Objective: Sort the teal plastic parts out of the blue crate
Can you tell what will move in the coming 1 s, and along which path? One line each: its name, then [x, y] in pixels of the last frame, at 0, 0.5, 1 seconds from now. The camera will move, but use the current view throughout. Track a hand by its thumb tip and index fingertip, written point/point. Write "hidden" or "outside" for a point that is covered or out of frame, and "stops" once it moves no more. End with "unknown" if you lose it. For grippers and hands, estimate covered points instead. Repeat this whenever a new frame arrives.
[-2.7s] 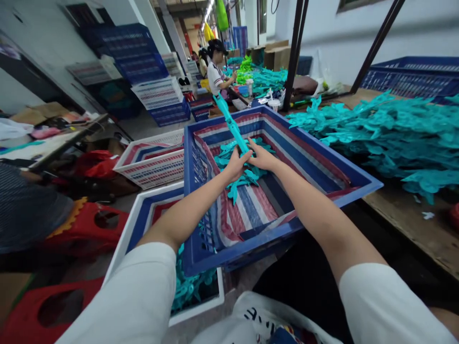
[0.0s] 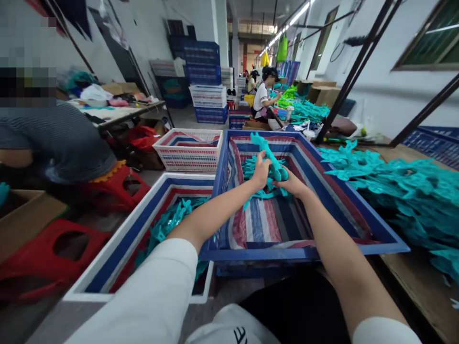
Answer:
teal plastic toy shell half: [265, 153] [259, 145] [211, 147]
teal plastic toy shell half: [273, 162] [284, 144] hidden
left hand: [274, 161]/[268, 150] [279, 168]/[274, 160] [242, 140]/[235, 136]
right hand: [268, 182]/[270, 168] [287, 159]/[285, 163] [317, 159]/[314, 164]

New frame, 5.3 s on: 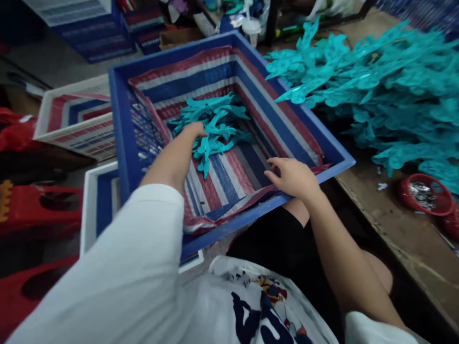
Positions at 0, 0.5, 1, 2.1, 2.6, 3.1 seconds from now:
teal plastic toy shell half: hidden hidden [213, 141] [410, 125] hidden hidden
right hand: [268, 171]/[267, 163] [266, 170]/[268, 166] [265, 167]/[267, 161] [401, 151]/[368, 152] [304, 138]/[302, 133] [271, 171]/[275, 165]

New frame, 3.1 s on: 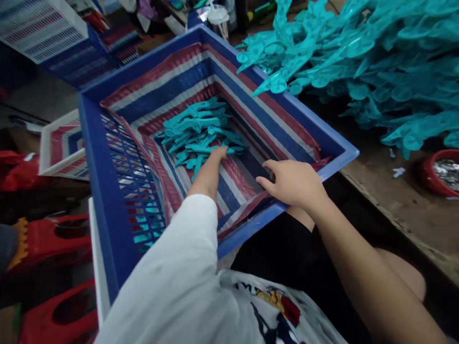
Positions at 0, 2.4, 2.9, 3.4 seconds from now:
right hand: [260, 177]/[265, 168] [265, 170]/[268, 163] [262, 168]/[265, 162] [187, 273]/[170, 218]

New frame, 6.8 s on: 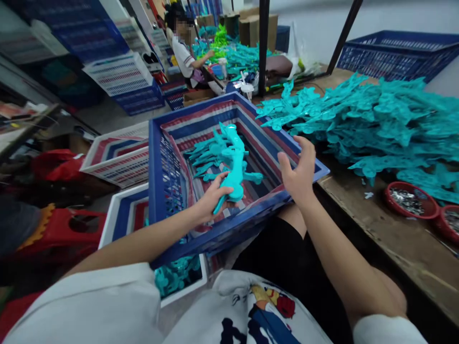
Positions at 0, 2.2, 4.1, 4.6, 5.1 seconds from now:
long teal plastic part: [235, 164] [247, 192] hidden hidden hidden
left hand: [238, 190]/[232, 174] [247, 202]/[246, 196] unknown
right hand: [277, 156]/[288, 142] [344, 112]/[360, 95] [277, 132]/[281, 133] [266, 189]/[267, 183] [263, 188]/[266, 183]

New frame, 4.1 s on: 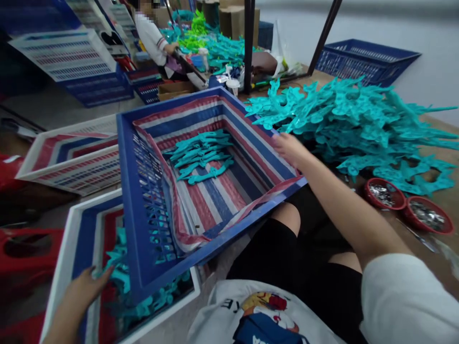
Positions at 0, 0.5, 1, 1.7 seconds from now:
long teal plastic part: [211, 173] [211, 173] [216, 180] [171, 104]
right hand: [270, 131]/[272, 132] [260, 191]/[260, 185] [257, 190]/[260, 184] [213, 194]/[219, 185]

